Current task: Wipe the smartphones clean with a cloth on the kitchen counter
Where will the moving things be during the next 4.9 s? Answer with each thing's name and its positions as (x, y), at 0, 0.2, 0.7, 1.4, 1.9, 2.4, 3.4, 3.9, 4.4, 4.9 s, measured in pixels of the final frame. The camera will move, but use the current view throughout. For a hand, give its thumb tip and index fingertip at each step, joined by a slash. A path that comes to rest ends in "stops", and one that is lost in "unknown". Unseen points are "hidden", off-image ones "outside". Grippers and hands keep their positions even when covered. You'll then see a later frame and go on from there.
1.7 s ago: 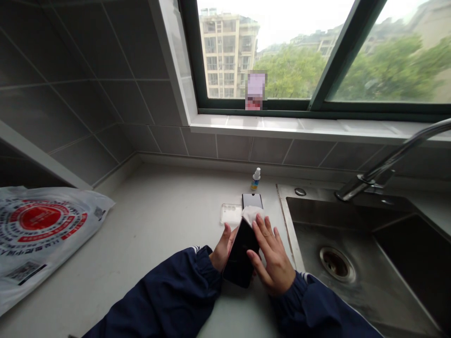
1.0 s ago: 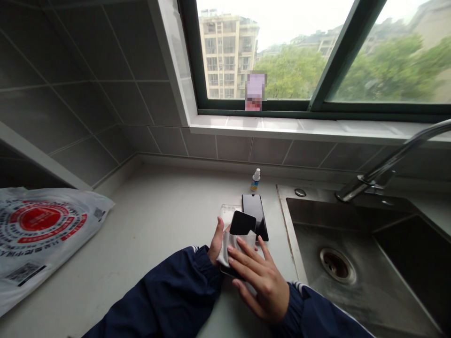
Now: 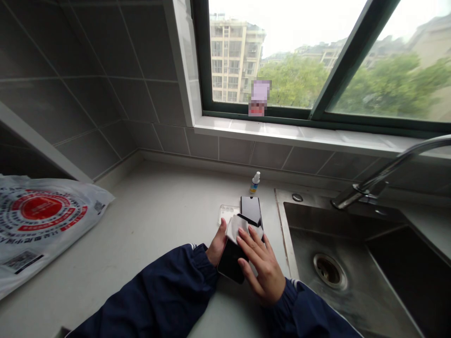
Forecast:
pink smartphone: (238, 251) (238, 250) (237, 249) (238, 252) (236, 247) (236, 248) (235, 249) (238, 248) (239, 247) (232, 236)
light gray cleaning cloth: (242, 233) (243, 232) (242, 231) (245, 225) (244, 225) (245, 228) (244, 229) (244, 226) (240, 217) (229, 248)
left hand: (226, 217)/(252, 224) (226, 217)/(251, 221) (226, 216)/(252, 222) (227, 219)/(249, 220) (227, 217)/(250, 221) (227, 217)/(249, 221) (227, 216)/(252, 222) (228, 218)/(251, 221) (228, 217)/(247, 214) (216, 215)/(242, 224)
right hand: (244, 260)/(237, 238) (244, 259)/(239, 237) (244, 257)/(239, 235) (250, 250)/(244, 231) (251, 249)/(245, 231) (254, 250)/(247, 235) (252, 253)/(246, 236) (253, 251)/(246, 234) (244, 244)/(239, 224) (230, 284)/(219, 264)

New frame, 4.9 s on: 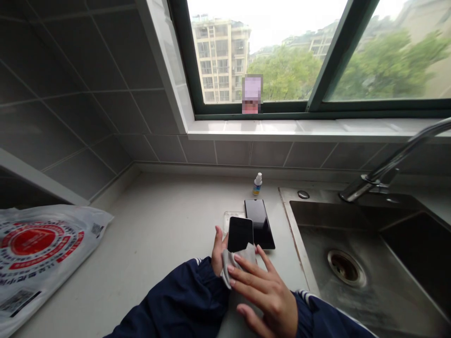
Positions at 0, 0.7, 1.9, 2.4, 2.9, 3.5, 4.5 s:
pink smartphone: (240, 247) (238, 249) (242, 265) (237, 252) (235, 243) (231, 242) (240, 260)
light gray cleaning cloth: (237, 263) (241, 248) (250, 235) (244, 238) (232, 261) (233, 261) (246, 242)
left hand: (220, 226)/(248, 233) (217, 228)/(250, 236) (228, 238)/(255, 234) (218, 225)/(245, 223) (214, 222)/(247, 228) (210, 221)/(244, 231) (230, 233)/(253, 238)
right hand: (243, 304)/(228, 283) (245, 283)/(234, 259) (247, 271)/(244, 243) (251, 268)/(244, 246) (241, 298)/(228, 276) (247, 287)/(232, 273) (243, 278)/(238, 249)

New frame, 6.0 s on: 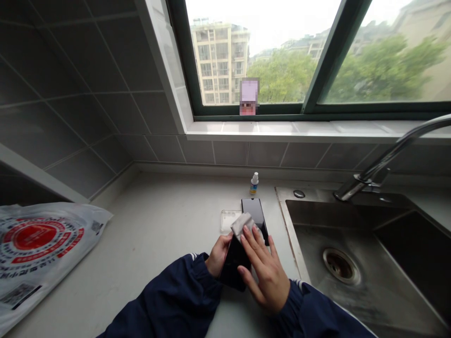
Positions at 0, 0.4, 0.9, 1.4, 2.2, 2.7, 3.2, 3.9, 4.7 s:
pink smartphone: (237, 258) (236, 257) (237, 257) (240, 258) (230, 239) (234, 243) (239, 258) (240, 262) hidden
light gray cleaning cloth: (244, 226) (238, 232) (247, 224) (248, 224) (224, 263) (224, 259) (241, 239) (248, 226) (232, 255)
left hand: (234, 236)/(249, 227) (232, 234)/(250, 233) (235, 234)/(248, 225) (237, 238)/(250, 227) (213, 218)/(243, 232) (216, 226)/(246, 236) (225, 232)/(250, 233) (229, 233)/(253, 228) unknown
right hand: (245, 264)/(242, 237) (242, 268)/(237, 242) (249, 258)/(246, 233) (247, 262)/(247, 233) (232, 295)/(224, 277) (228, 300)/(219, 269) (237, 276)/(232, 248) (249, 260)/(249, 233) (234, 288)/(220, 267)

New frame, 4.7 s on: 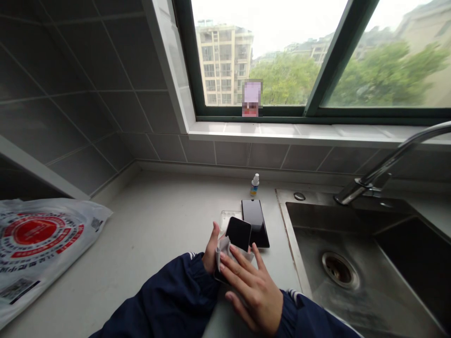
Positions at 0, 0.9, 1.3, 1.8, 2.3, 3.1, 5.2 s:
pink smartphone: hidden (230, 239) (237, 251) (238, 261) (236, 260) (234, 248) (235, 247)
light gray cleaning cloth: (231, 255) (226, 259) (232, 249) (250, 227) (250, 231) (231, 247) (230, 256)
right hand: (232, 289)/(220, 267) (236, 283)/(223, 273) (231, 287)/(224, 258) (249, 260)/(249, 234) (251, 259)/(250, 234) (238, 281)/(226, 259) (230, 297)/(219, 271)

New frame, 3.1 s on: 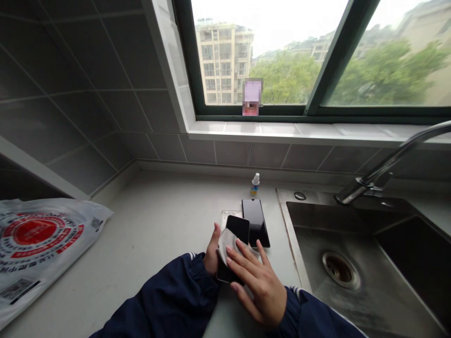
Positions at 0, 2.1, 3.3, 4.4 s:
pink smartphone: (234, 248) (236, 247) hidden (247, 225)
light gray cleaning cloth: (231, 247) (230, 256) (227, 261) (265, 248)
right hand: (238, 281)/(227, 259) (231, 297)/(219, 271) (238, 282)/(227, 271) (265, 240)/(268, 230)

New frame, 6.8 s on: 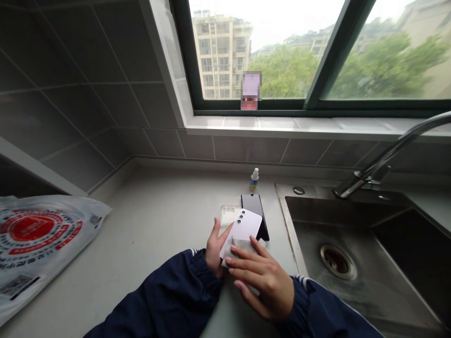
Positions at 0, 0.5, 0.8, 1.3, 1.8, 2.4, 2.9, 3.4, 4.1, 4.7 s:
pink smartphone: (240, 238) (236, 232) (239, 238) (242, 236) (245, 253) (248, 240) (244, 255) (244, 251) stops
light gray cleaning cloth: (245, 251) (242, 244) (252, 227) (239, 250) (253, 225) (237, 243) (252, 224) (253, 222) (246, 228) (243, 230)
left hand: (219, 218)/(246, 222) (218, 217)/(242, 218) (220, 218)/(247, 220) (221, 217)/(247, 220) (229, 225)/(254, 223) stops
right hand: (243, 281)/(227, 272) (246, 273)/(234, 265) (254, 253)/(245, 235) (235, 292)/(223, 269) (244, 259)/(241, 231) (237, 280)/(226, 253) (248, 253)/(245, 227) (250, 250)/(245, 226) (243, 260)/(240, 232) (243, 262)/(239, 233)

